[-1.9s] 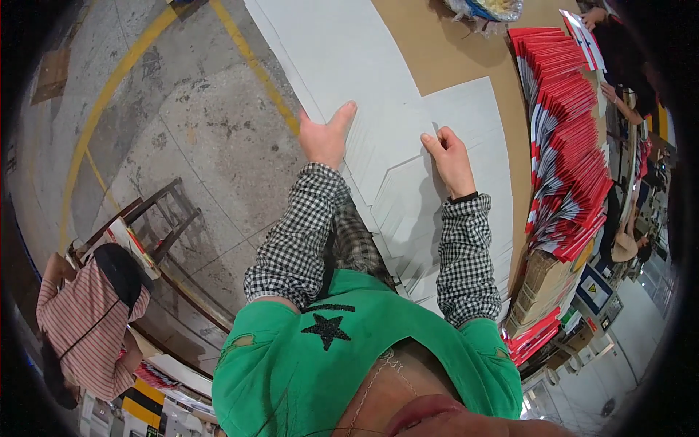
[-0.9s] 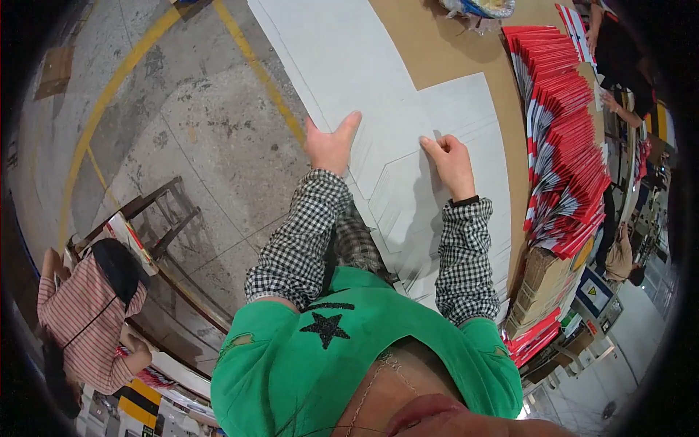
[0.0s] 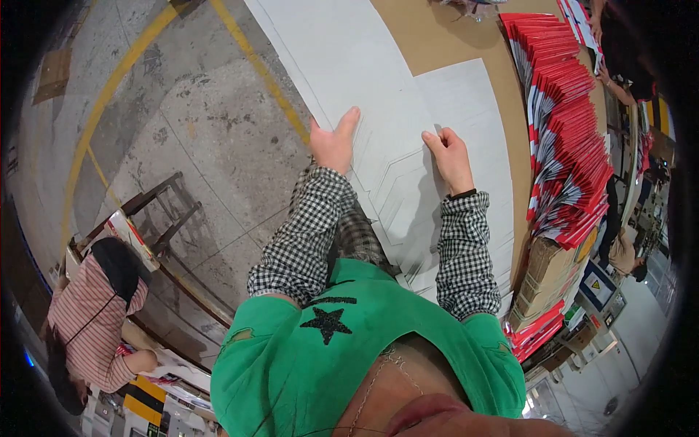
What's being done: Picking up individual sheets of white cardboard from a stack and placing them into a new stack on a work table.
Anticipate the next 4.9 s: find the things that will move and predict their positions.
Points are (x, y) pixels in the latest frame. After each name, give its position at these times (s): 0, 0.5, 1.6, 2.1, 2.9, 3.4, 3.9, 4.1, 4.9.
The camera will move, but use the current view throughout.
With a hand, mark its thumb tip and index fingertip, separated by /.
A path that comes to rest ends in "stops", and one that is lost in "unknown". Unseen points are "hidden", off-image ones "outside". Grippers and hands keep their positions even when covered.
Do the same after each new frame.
stack of white die-cut cardboard sheets: (398, 181) (399, 184) (401, 185) (399, 187) (403, 190) (402, 191) (402, 193) (404, 193) (404, 199)
right hand: (426, 133)/(436, 147) (427, 137)/(438, 152) (435, 156)/(444, 162) (433, 152)/(440, 164) (432, 154)/(445, 166) (432, 150)/(441, 163) (432, 149)/(438, 160) (434, 149)/(438, 160) (435, 156)/(443, 169)

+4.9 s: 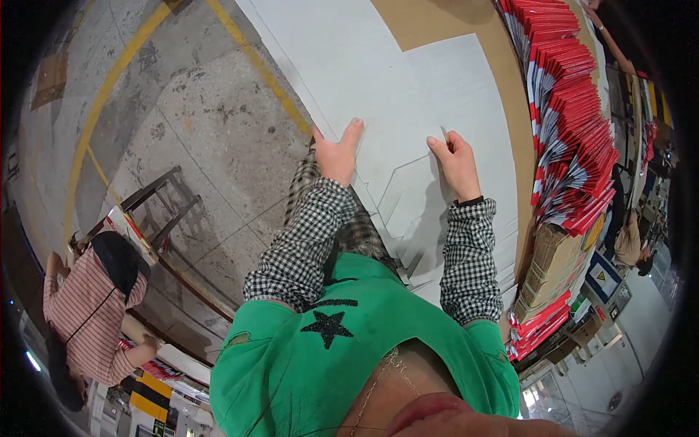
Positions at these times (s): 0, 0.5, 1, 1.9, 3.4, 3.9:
stack of white die-cut cardboard sheets: (401, 184) (401, 181) (403, 184) (408, 187) (401, 184) (423, 177)
left hand: (360, 122)/(331, 110) (356, 120)/(332, 109) (357, 123)/(332, 114) (367, 130)/(343, 118) (361, 124)/(321, 112) (363, 124)/(316, 114)
right hand: (432, 138)/(442, 152) (432, 137)/(441, 151) (434, 144)/(443, 157) (440, 151)/(449, 163) (432, 144)/(440, 156) (456, 136)/(464, 149)

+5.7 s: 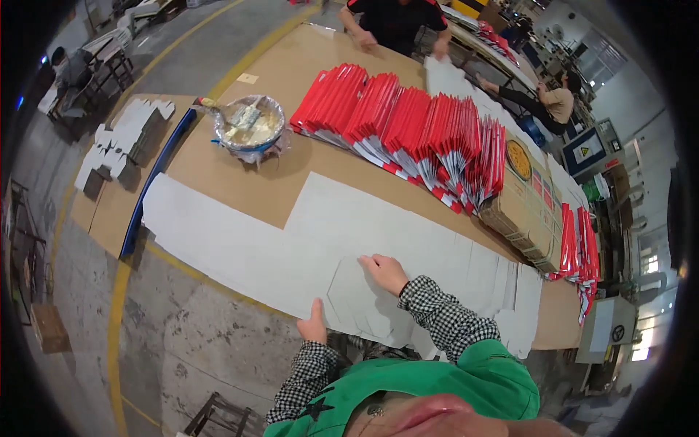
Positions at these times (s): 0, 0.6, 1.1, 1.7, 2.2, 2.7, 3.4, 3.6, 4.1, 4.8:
stack of white die-cut cardboard sheets: (369, 303) (355, 298) (353, 296) (356, 298) (367, 296) (429, 299) (412, 305) (414, 295) (413, 300) (415, 301)
left hand: (318, 300)/(314, 301) (315, 302)/(312, 302) (312, 300)/(308, 300) (315, 298)/(308, 298) (340, 331)/(322, 317) (329, 321)/(333, 306) (329, 312)/(322, 301) (335, 310)/(329, 302) (334, 312)/(321, 303) (339, 313)/(323, 307)
right hand: (364, 259)/(373, 268) (349, 250)/(357, 262) (346, 251)/(353, 261) (348, 251)/(354, 262) (363, 242)/(365, 259) (428, 246)/(425, 251) (380, 371)/(373, 366) (402, 349)/(392, 352) (488, 251)/(493, 249) (487, 258)/(494, 253)

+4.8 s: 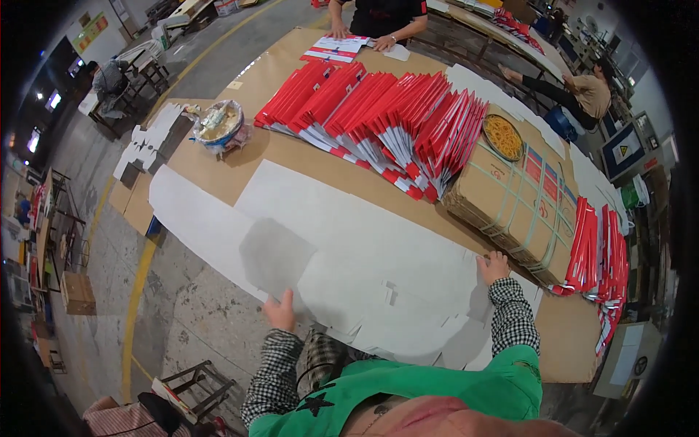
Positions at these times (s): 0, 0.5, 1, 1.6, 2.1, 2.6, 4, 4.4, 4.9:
stack of white die-cut cardboard sheets: (377, 295) (385, 298) (386, 296) (396, 295) (378, 298) (378, 293) (362, 288) (313, 281) (315, 279)
left hand: (290, 292)/(281, 285) (289, 294)/(286, 292) (281, 287)/(284, 285) (280, 287)/(278, 286) (287, 291)/(284, 285) (293, 298)/(291, 292) (300, 292)/(302, 292) (311, 308)/(312, 308) (267, 273)/(274, 275)
right hand: (480, 258)/(492, 253) (482, 258)/(491, 256) (480, 259)/(494, 252) (484, 263)/(502, 254) (427, 264)/(436, 244) (408, 261)/(421, 242) (423, 251)/(431, 236) (309, 234)/(313, 236) (312, 233)/(327, 234)

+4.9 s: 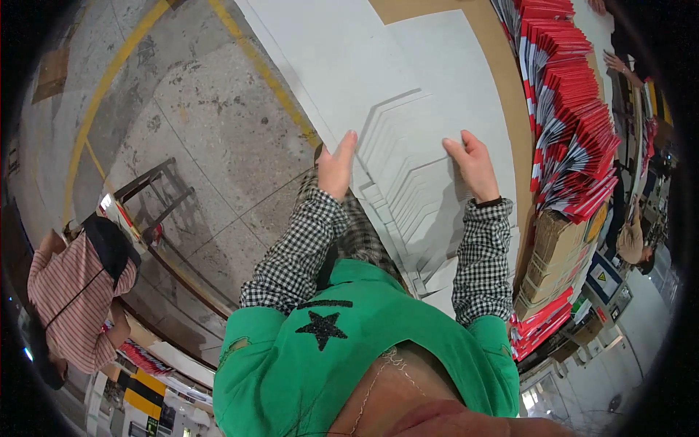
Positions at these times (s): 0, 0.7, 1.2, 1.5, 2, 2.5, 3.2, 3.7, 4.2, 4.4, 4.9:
stack of white die-cut cardboard sheets: (410, 186) (397, 184) (394, 191) (427, 247) (421, 252) (395, 222) (399, 206) (396, 203) (395, 209) stops
left hand: (352, 134)/(345, 130) (348, 133)/(348, 130) (340, 131)/(341, 138) (318, 114)/(323, 112) (317, 105)/(310, 100) (323, 115)/(315, 110) (349, 136)/(339, 128) (349, 135)/(335, 125) (350, 134)/(333, 123) (347, 134)/(331, 125) (353, 139)/(340, 128)
right hand: (447, 140)/(456, 151) (429, 139)/(442, 149) (419, 134)/(428, 139) (496, 186)/(495, 185) (504, 227)/(515, 224) (479, 180)/(478, 173) (428, 147)/(432, 147) (431, 147)/(441, 160) (426, 150)/(436, 163) (427, 150)/(436, 161) (429, 154)/(444, 170)

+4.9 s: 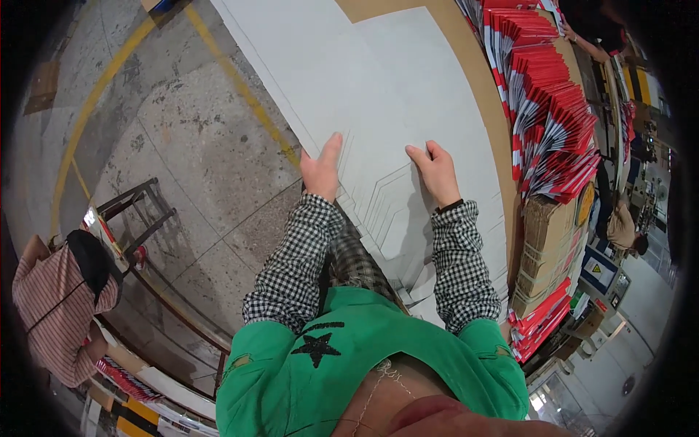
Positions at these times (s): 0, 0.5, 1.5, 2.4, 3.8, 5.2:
stack of white die-cut cardboard sheets: (384, 203) (382, 205) (386, 211) (407, 215) (387, 218) (377, 207)
left hand: (338, 136)/(325, 129) (335, 138)/(319, 132) (343, 145)/(324, 137) (344, 152)/(324, 144) (347, 156)/(301, 144) (326, 156)/(315, 146)
right hand: (411, 147)/(427, 162) (402, 154)/(413, 150) (413, 158)/(425, 169) (449, 170)/(460, 178) (412, 171)/(424, 182) (393, 163)/(404, 168)

